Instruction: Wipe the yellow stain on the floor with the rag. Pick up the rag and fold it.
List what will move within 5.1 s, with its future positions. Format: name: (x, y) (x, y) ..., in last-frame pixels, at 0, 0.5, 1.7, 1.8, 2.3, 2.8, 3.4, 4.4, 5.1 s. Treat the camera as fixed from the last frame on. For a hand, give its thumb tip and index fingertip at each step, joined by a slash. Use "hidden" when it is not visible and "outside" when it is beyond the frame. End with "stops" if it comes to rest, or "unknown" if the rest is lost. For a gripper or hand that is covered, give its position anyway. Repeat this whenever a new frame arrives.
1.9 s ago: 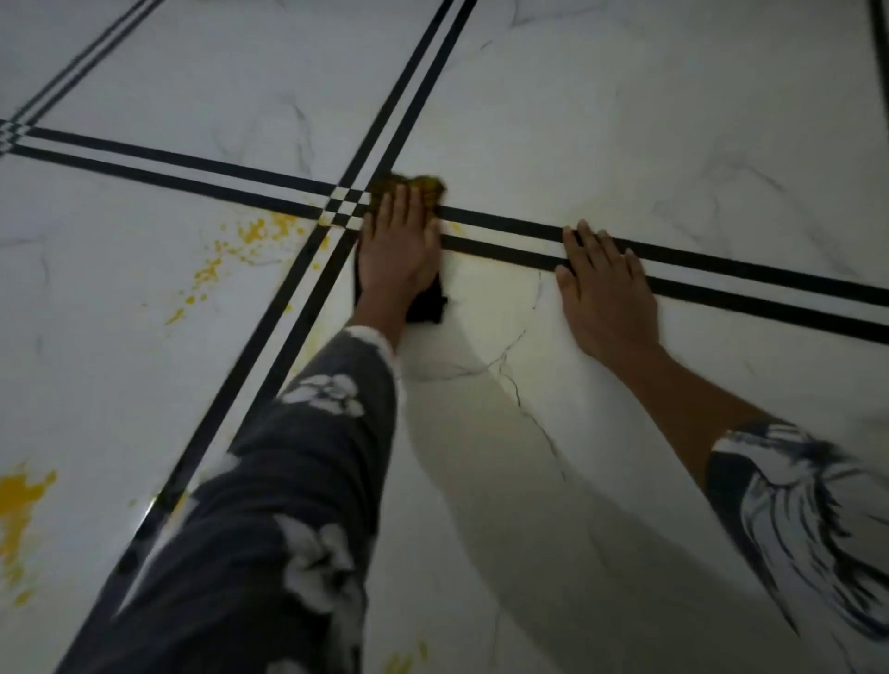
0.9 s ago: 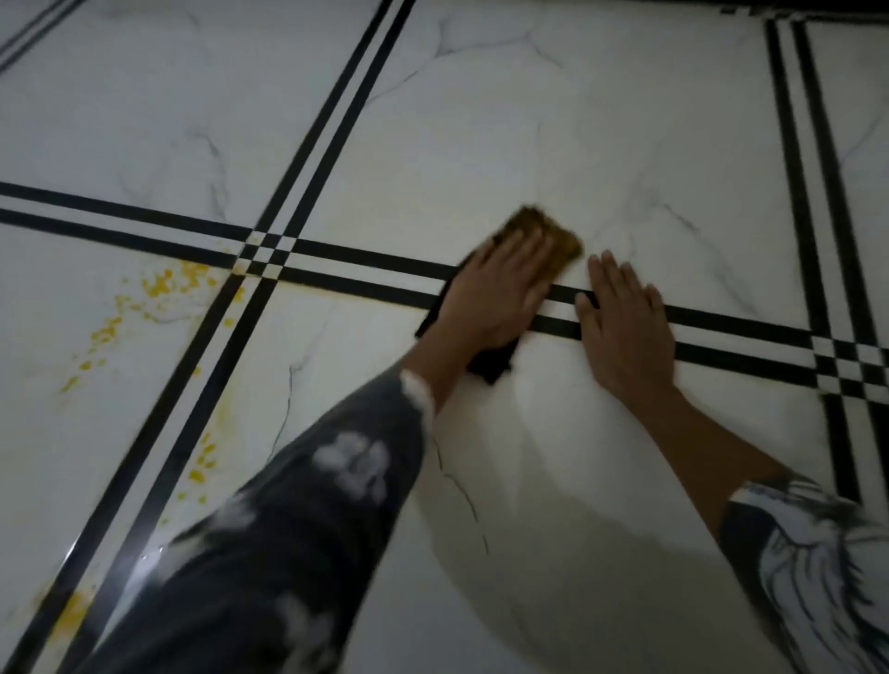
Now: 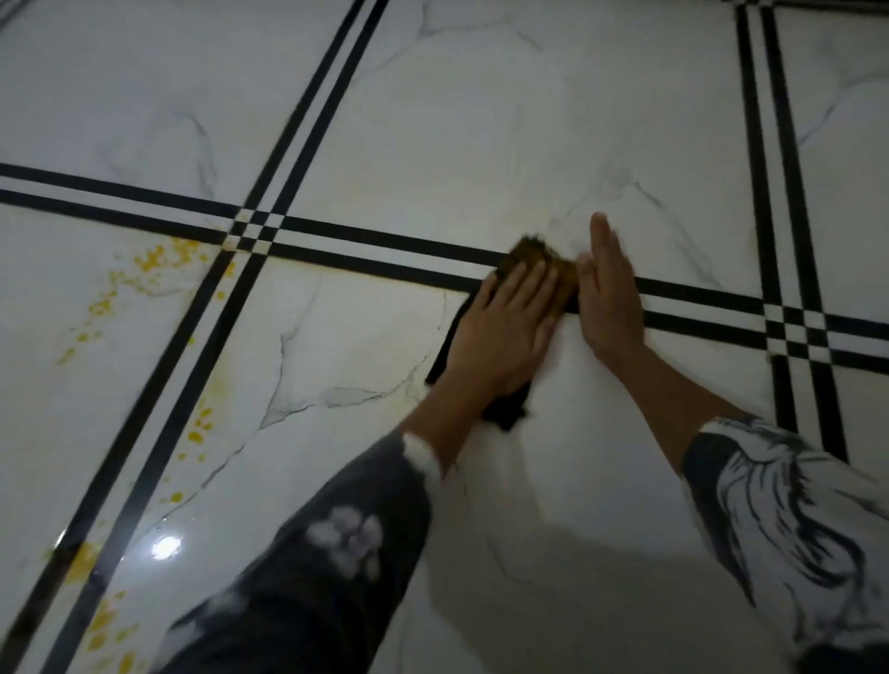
brown and black plaid rag: (506, 331) (509, 450) (321, 663) (323, 656) outside outside outside hidden hidden
left hand: (552, 315)/(550, 267) (559, 447)/(552, 392) (341, 611)/(301, 550) (343, 606)/(303, 545) outside outside outside unknown
right hand: (583, 250)/(596, 215) (600, 296)/(595, 273) (352, 458)/(347, 401) (356, 453)/(350, 397) (426, 659)/(410, 585) outside/(420, 612) outside unknown

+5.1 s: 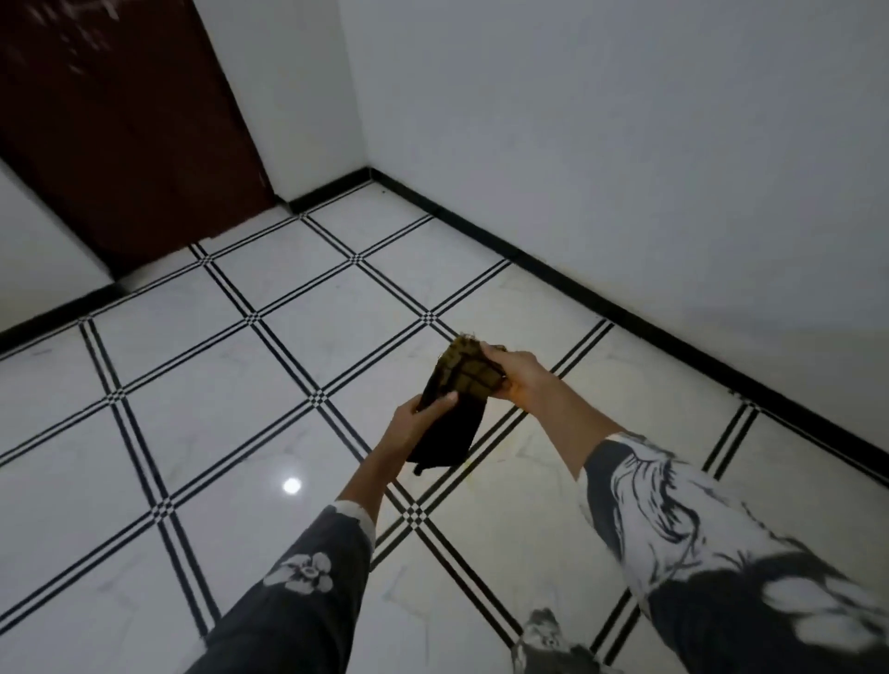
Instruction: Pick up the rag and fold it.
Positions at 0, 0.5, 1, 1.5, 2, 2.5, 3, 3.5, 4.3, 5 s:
brown and black plaid rag: (456, 400) (446, 319) (440, 280) (403, 320) (388, 372) (422, 434) (419, 421) (424, 430) (444, 447) (465, 488)
left hand: (460, 396)/(459, 405) (435, 314)/(438, 320) (455, 270)/(456, 274) (415, 310)/(419, 312) (393, 365)/(399, 369) (412, 421)/(417, 416) (430, 425)/(439, 415) (434, 439)/(449, 433) (452, 460)/(471, 460) (470, 502)/(489, 501)
right hand: (477, 344)/(480, 358) (484, 291)/(487, 302) (495, 282)/(487, 307) (438, 347)/(429, 360) (403, 392)/(389, 389) (429, 452)/(431, 458) (436, 471)/(449, 479) (429, 486)/(446, 498) (466, 506)/(480, 518) (467, 521)/(479, 529)

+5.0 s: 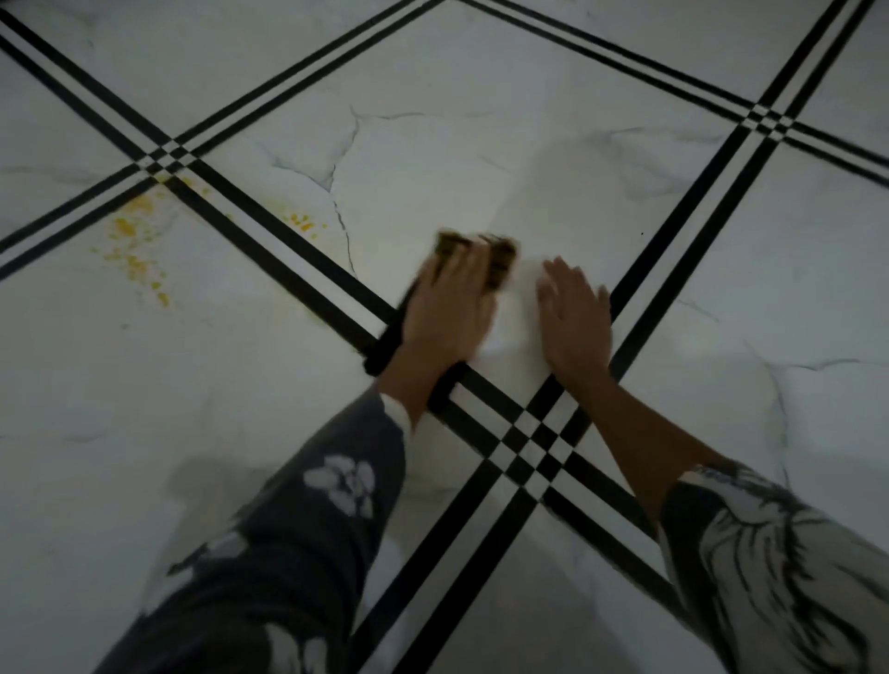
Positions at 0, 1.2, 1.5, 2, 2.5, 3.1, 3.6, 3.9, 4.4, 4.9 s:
brown and black plaid rag: (444, 314) (67, 415) (162, 368) (118, 284) (96, 229) (109, 206) (205, 224) (218, 270) (196, 249) (160, 260)
left hand: (484, 292)/(474, 243) (120, 359)/(89, 326) (229, 324)/(225, 277) (185, 257)/(188, 217) (151, 203)/(159, 173) (150, 169)/(141, 144) (251, 186)/(234, 153) (283, 252)/(285, 210) (247, 218)/(235, 189) (210, 219)/(192, 193)
right hand: (545, 284)/(553, 258) (296, 294)/(330, 261) (229, 221)/(264, 188) (214, 239)/(257, 200) (227, 229)/(271, 202) (230, 231)/(263, 189) (382, 213)/(408, 178) (392, 217)/(413, 178) (395, 215)/(415, 179) (313, 194)/(341, 164)

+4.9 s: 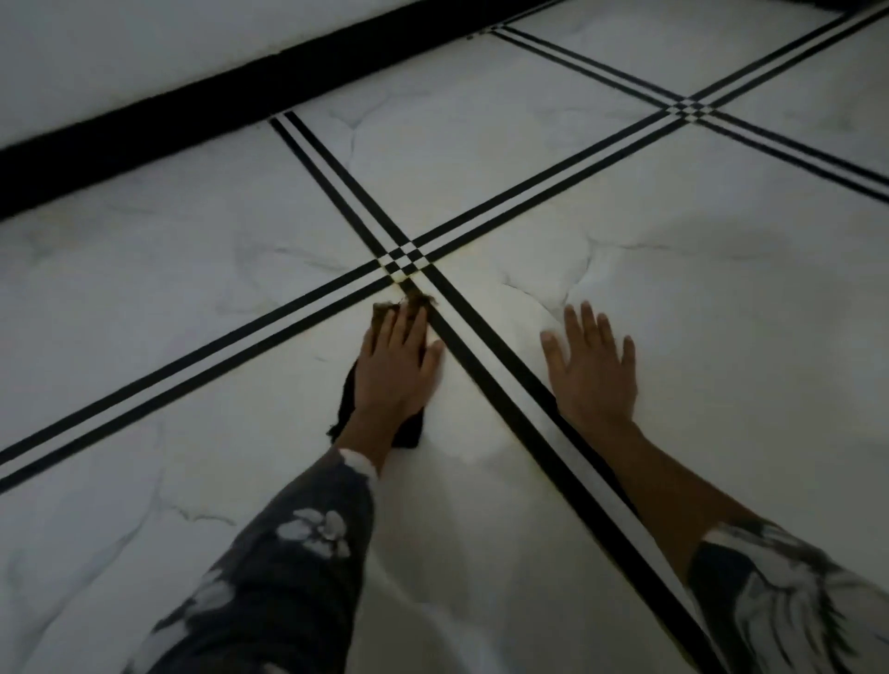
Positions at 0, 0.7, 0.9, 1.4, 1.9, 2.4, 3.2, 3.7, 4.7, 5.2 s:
brown and black plaid rag: (386, 372) (327, 307) (449, 342) outside hidden hidden hidden hidden hidden hidden
left hand: (436, 337)/(419, 304) (377, 275)/(359, 247) (511, 331)/(503, 293) (722, 659)/(734, 647) unknown
right hand: (547, 334)/(573, 302) (485, 331)/(506, 291) (515, 314)/(530, 279) outside/(872, 551) unknown

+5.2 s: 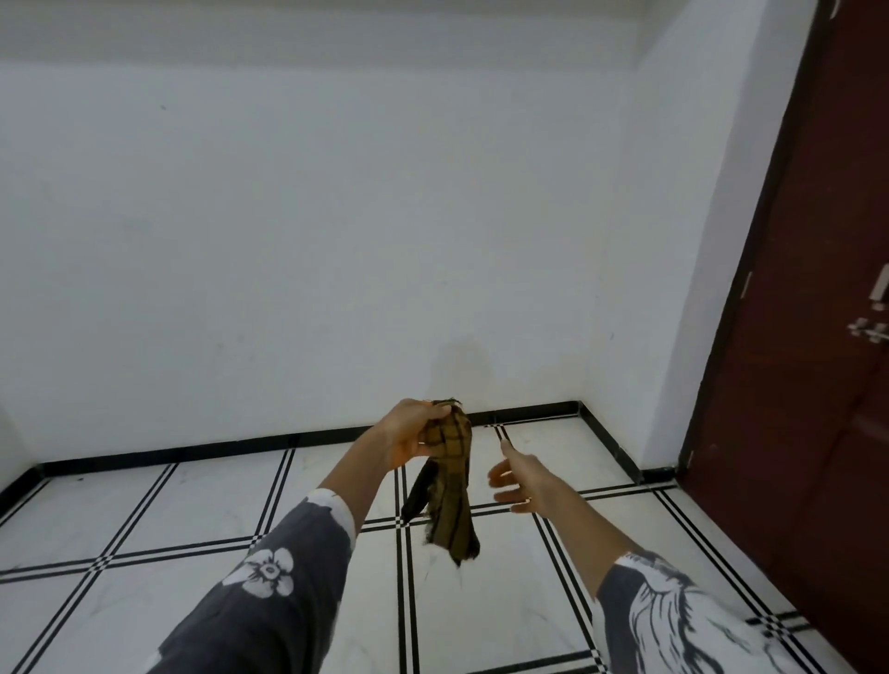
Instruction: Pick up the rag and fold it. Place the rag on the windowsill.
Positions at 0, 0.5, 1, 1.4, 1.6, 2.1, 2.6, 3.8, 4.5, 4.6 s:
brown and black plaid rag: (446, 477) (463, 477) (446, 497) (458, 487) (458, 488) (459, 469) (445, 560) (461, 478) outside outside
left hand: (453, 412)/(460, 417) (419, 406)/(431, 406) (399, 430)/(404, 441) (406, 427)/(382, 421) (406, 432)/(403, 418) (400, 428)/(396, 428) (391, 457)/(435, 522) (411, 476)/(404, 478) outside outside
right hand: (504, 443)/(485, 478) (510, 408)/(451, 435) (486, 427)/(484, 439) (500, 426)/(520, 429) (495, 428)/(496, 418) (507, 426)/(518, 432) (503, 481)/(488, 530) (516, 458)/(520, 457) outside unknown

